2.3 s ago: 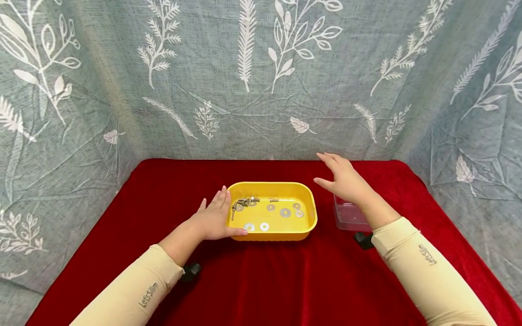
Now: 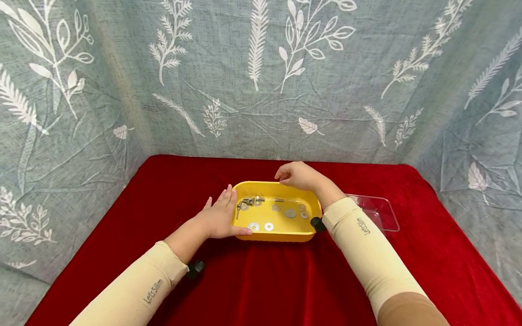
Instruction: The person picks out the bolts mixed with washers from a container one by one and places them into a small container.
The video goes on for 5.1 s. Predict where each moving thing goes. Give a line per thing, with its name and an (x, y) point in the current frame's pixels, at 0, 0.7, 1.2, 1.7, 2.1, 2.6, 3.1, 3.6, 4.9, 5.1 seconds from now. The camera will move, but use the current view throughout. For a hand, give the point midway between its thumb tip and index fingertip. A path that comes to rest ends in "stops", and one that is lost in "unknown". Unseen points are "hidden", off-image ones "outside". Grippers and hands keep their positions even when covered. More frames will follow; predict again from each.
small silver bolt: (279, 200) (279, 200) (279, 200) (277, 205) (276, 206) (276, 207) (271, 205) (268, 195) (291, 182) (300, 182)
right hand: (268, 182) (267, 197) (268, 202) (267, 207) (266, 210) (267, 209) (262, 205) (259, 196) (280, 184) (289, 185)

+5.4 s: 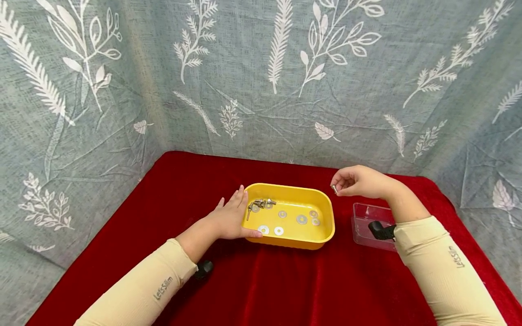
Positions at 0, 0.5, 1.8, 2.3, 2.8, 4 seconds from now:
small silver bolt: (334, 189) (358, 199) (369, 224) (369, 224) (369, 224) hidden
right hand: (322, 191) (344, 200) (351, 209) (340, 201) (314, 192) (270, 192)

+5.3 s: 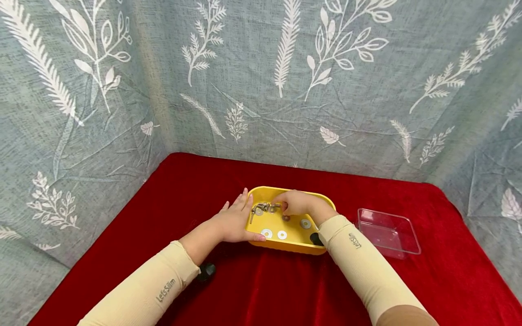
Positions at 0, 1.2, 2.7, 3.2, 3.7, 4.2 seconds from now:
small silver bolt: (275, 206) (282, 214) (280, 211) (280, 203) (287, 191) (306, 183)
right hand: (266, 210) (274, 218) (269, 211) (269, 205) (276, 194) (294, 186)

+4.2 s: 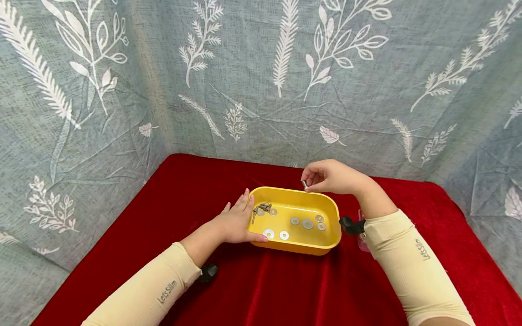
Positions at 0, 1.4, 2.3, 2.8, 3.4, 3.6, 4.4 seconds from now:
small silver bolt: (305, 185) (372, 196) (384, 221) (372, 235) (372, 235) (372, 235) hidden
right hand: (293, 187) (356, 197) (368, 219) (365, 218) (356, 209) (348, 204) (311, 190)

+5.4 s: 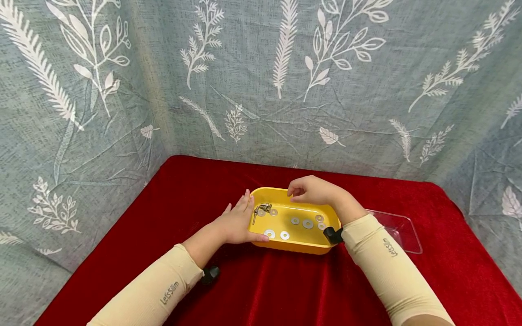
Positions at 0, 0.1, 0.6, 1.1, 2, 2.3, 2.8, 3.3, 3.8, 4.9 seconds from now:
small silver bolt: hidden hidden (268, 209) (268, 209) (268, 209) (270, 210) (273, 212) (276, 212) (279, 211) (277, 207)
right hand: (279, 198) (277, 199) (271, 203) (266, 207) (261, 211) (262, 212) (268, 215) (269, 214) (268, 215) (267, 209)

